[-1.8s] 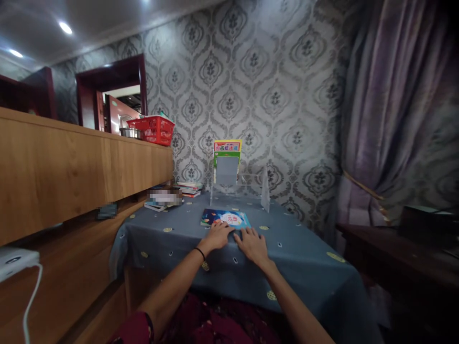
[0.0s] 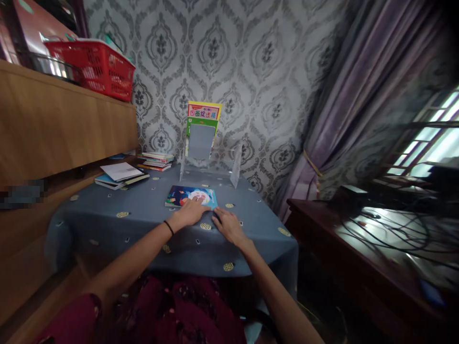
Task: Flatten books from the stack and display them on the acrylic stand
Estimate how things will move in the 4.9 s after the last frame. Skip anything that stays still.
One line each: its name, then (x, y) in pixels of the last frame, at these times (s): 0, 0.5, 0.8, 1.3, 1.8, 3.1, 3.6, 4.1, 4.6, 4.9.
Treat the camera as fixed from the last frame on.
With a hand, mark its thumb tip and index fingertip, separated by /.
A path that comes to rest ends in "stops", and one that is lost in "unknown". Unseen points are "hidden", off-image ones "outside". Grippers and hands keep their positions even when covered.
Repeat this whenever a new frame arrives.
blue children's picture book: (191, 198) (191, 198) (191, 198) (191, 198) (193, 198) (194, 204) (193, 208) stops
left hand: (201, 210)/(210, 209) (198, 209)/(206, 211) (195, 214)/(205, 211) (197, 212)/(209, 209) (194, 196)/(197, 185) (191, 215)/(187, 213) (176, 203)/(177, 196) (176, 201)/(177, 196) (176, 199)/(177, 194) (187, 201)/(188, 196)
right hand: (214, 217)/(211, 211) (214, 214)/(207, 211) (211, 215)/(203, 207) (217, 199)/(209, 195) (211, 202)/(209, 193) (215, 210)/(214, 213) (181, 203)/(177, 197) (176, 202)/(174, 194) (194, 206)/(192, 196) (196, 206)/(195, 196)

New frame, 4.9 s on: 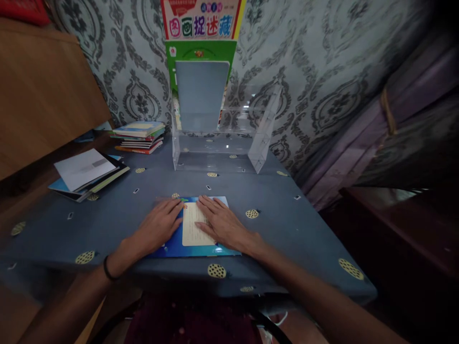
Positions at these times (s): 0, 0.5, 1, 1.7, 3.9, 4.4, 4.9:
blue children's picture book: (194, 226) (194, 226) (194, 226) (194, 226) (140, 159) (184, 74) (195, 52)
left hand: (180, 217)/(183, 204) (193, 216)/(195, 203) (199, 218)/(210, 208) (167, 213)/(170, 200) (104, 150)/(112, 151) (153, 83)/(151, 78) (169, 59)/(162, 61)
right hand: (195, 224)/(194, 203) (207, 218)/(209, 199) (228, 243)/(221, 213) (229, 245)/(221, 217) (165, 184)/(162, 186) (207, 121)/(200, 120) (221, 98)/(212, 91)

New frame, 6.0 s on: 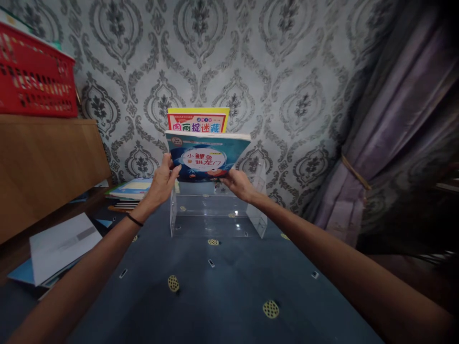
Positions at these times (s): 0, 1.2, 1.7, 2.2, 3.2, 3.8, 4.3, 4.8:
blue children's picture book: (204, 159) (208, 154) (209, 155) (208, 153) (212, 160) (218, 164) (230, 187) hidden
left hand: (179, 166)/(175, 166) (181, 168)/(182, 164) (179, 173)/(179, 174) (179, 171)/(178, 173) (179, 174)/(179, 175) (179, 177)/(181, 176) (170, 175)/(175, 163) (181, 170)/(178, 165)

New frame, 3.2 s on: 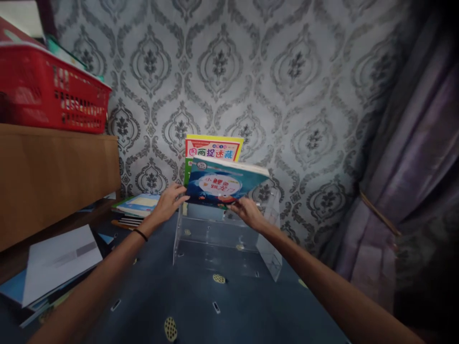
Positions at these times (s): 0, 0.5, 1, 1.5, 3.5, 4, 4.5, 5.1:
blue children's picture book: (223, 184) (229, 190) (240, 216) hidden (241, 194) (239, 192) (230, 184) (227, 187)
left hand: (189, 196)/(188, 197) (188, 199)/(190, 198) (179, 195)/(185, 184) (190, 191)/(188, 186) (192, 185)/(187, 183) unknown

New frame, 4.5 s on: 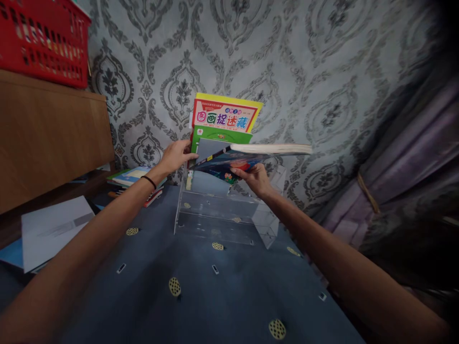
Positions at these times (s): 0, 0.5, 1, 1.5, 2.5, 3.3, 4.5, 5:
blue children's picture book: (240, 159) (237, 161) (235, 149) (237, 153) (236, 154) (217, 151) (217, 164) (215, 164)
right hand: (229, 169)/(230, 168) (228, 170)/(227, 168) (226, 171)/(227, 166) (225, 174)/(229, 172) (225, 180)/(223, 178) (226, 179)/(228, 182) stops

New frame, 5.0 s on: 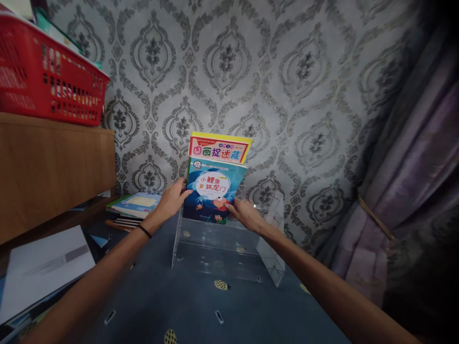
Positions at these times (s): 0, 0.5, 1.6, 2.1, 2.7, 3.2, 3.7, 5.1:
left hand: (190, 190)/(188, 188) (189, 185)/(187, 187) (188, 182)/(186, 183) (186, 182)/(187, 184) (177, 193)/(186, 189) (182, 204)/(189, 193) (185, 205)/(188, 187) (185, 196)/(187, 182)

